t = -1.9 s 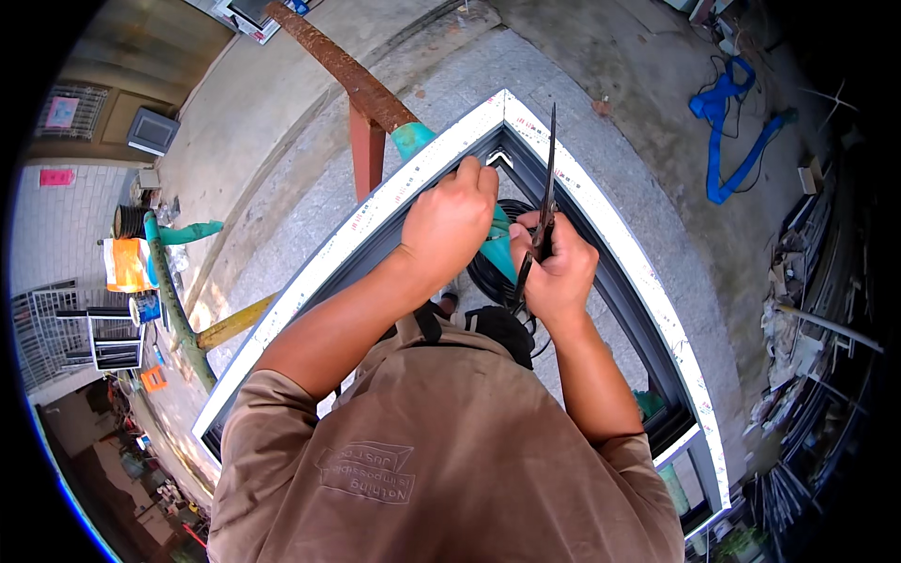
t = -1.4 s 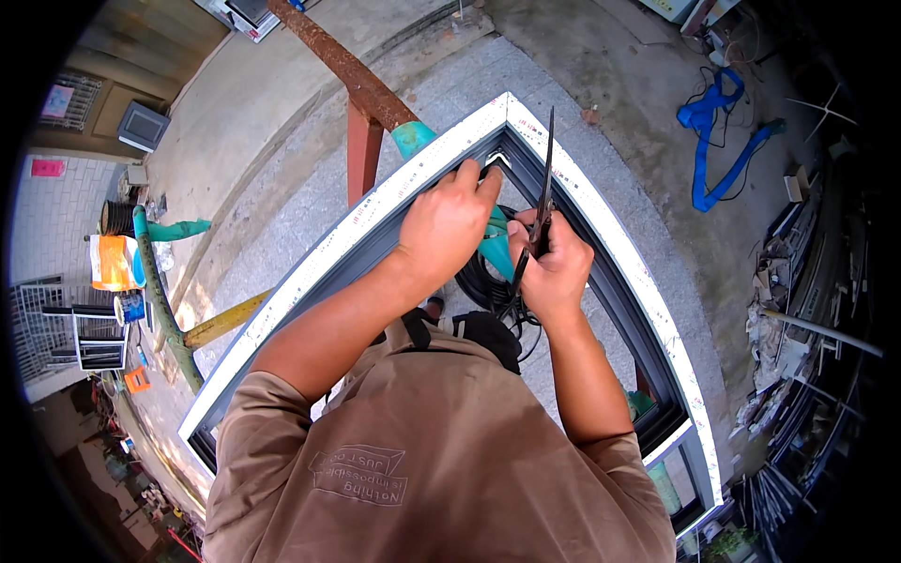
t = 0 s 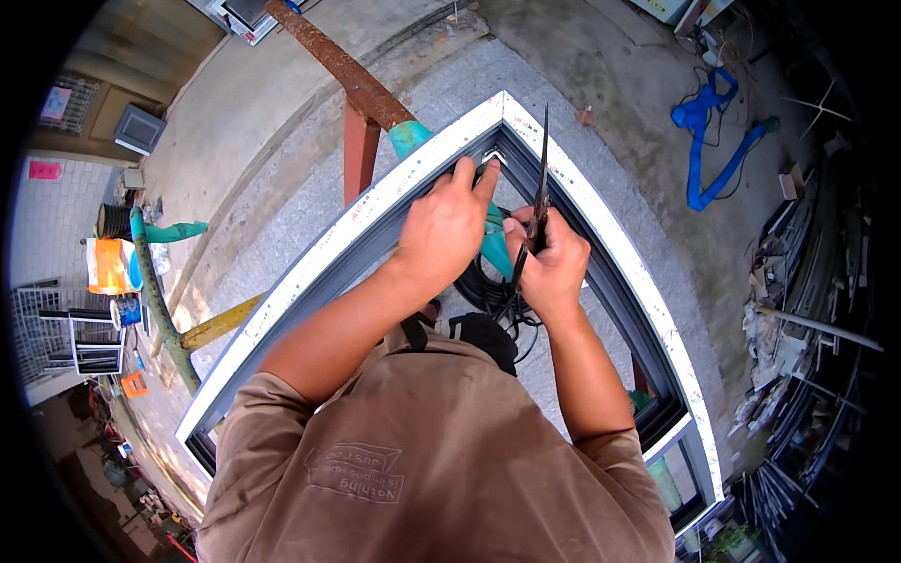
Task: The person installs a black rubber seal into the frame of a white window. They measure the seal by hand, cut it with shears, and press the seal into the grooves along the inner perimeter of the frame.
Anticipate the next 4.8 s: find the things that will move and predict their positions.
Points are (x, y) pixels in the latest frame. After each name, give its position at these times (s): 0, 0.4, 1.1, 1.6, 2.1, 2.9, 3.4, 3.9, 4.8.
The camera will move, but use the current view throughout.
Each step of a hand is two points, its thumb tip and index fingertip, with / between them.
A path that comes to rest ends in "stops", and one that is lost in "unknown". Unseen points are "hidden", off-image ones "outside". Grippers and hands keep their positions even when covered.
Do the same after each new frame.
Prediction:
large black shears: (541, 205) (554, 207) (593, 243) (564, 228) (560, 220) (564, 228) (570, 231) (577, 240) (599, 267)
black rubber seal strip: (481, 167) (474, 178) (504, 180) hidden hidden hidden hidden hidden (575, 223)
left hand: (469, 210)/(488, 168) (460, 228)/(474, 189) (513, 194)/(501, 180) (481, 175)/(488, 166) (483, 169)/(484, 163) (493, 181)/(499, 175) (485, 179)/(492, 172) (516, 205)/(528, 199) (598, 200)/(599, 205)
right hand: (508, 226)/(520, 220) (519, 219)/(528, 219) (555, 241)/(561, 244) (537, 237)/(550, 243) (533, 234)/(549, 246) (537, 236)/(552, 250) (539, 238)/(553, 247) (547, 240)/(556, 244) (578, 281)/(562, 284)

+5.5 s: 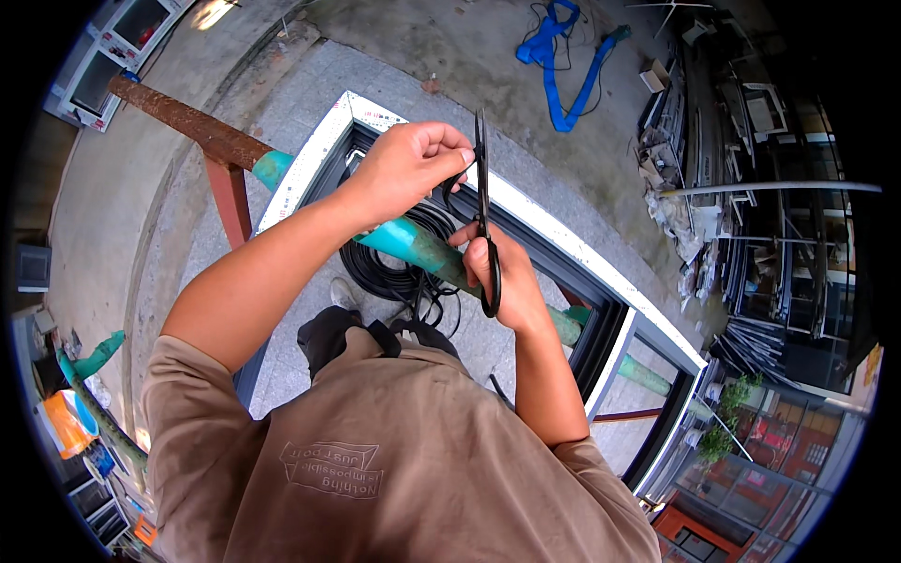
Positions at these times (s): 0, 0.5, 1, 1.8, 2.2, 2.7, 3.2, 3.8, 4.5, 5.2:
large black shears: (484, 215) (482, 215) (477, 215) (486, 218) (504, 225) (552, 218) (558, 233) (525, 260) stops
black rubber seal strip: (448, 190) (446, 191) (445, 192) (447, 185) (448, 187) (451, 188) (488, 183) (491, 197) (490, 202) (488, 204)
left hand: (469, 158)/(471, 160) (468, 159)/(469, 163) (466, 159)/(468, 164) (465, 148)/(472, 153) (468, 155)/(472, 153) (471, 167)/(487, 149) (480, 185)/(480, 181) (478, 195)/(475, 193) (482, 198)/(473, 192) (483, 201)/(473, 194)
right hand: (464, 240)/(461, 249) (455, 239)/(462, 254) (446, 243)/(457, 251) (455, 239)/(469, 249) (469, 250)/(485, 254) (513, 250)/(532, 252) (532, 269)/(548, 277) (512, 292)/(521, 304) (519, 292)/(509, 303) (499, 298)/(519, 304)

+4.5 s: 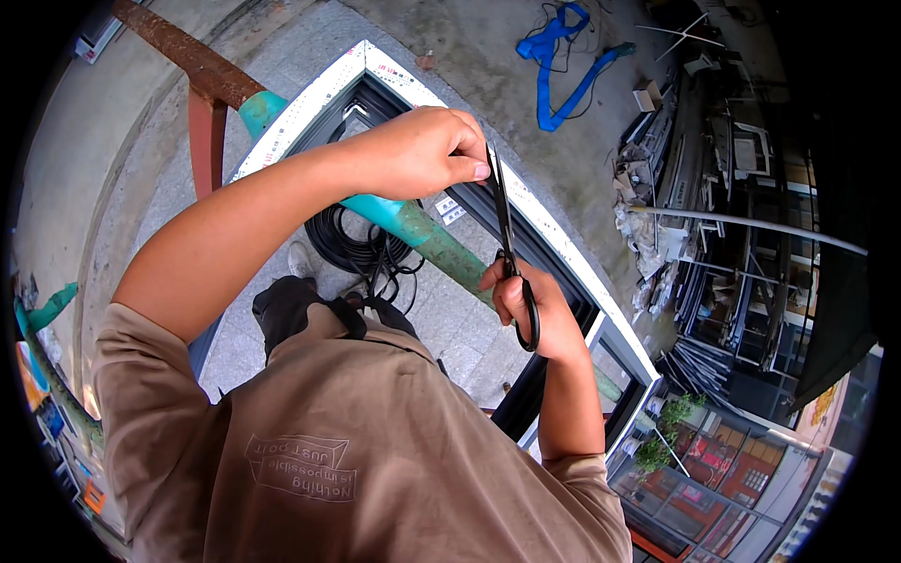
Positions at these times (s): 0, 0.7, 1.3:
right hand: (508, 279)/(487, 289) (482, 283)/(496, 291) (486, 268)/(493, 282)

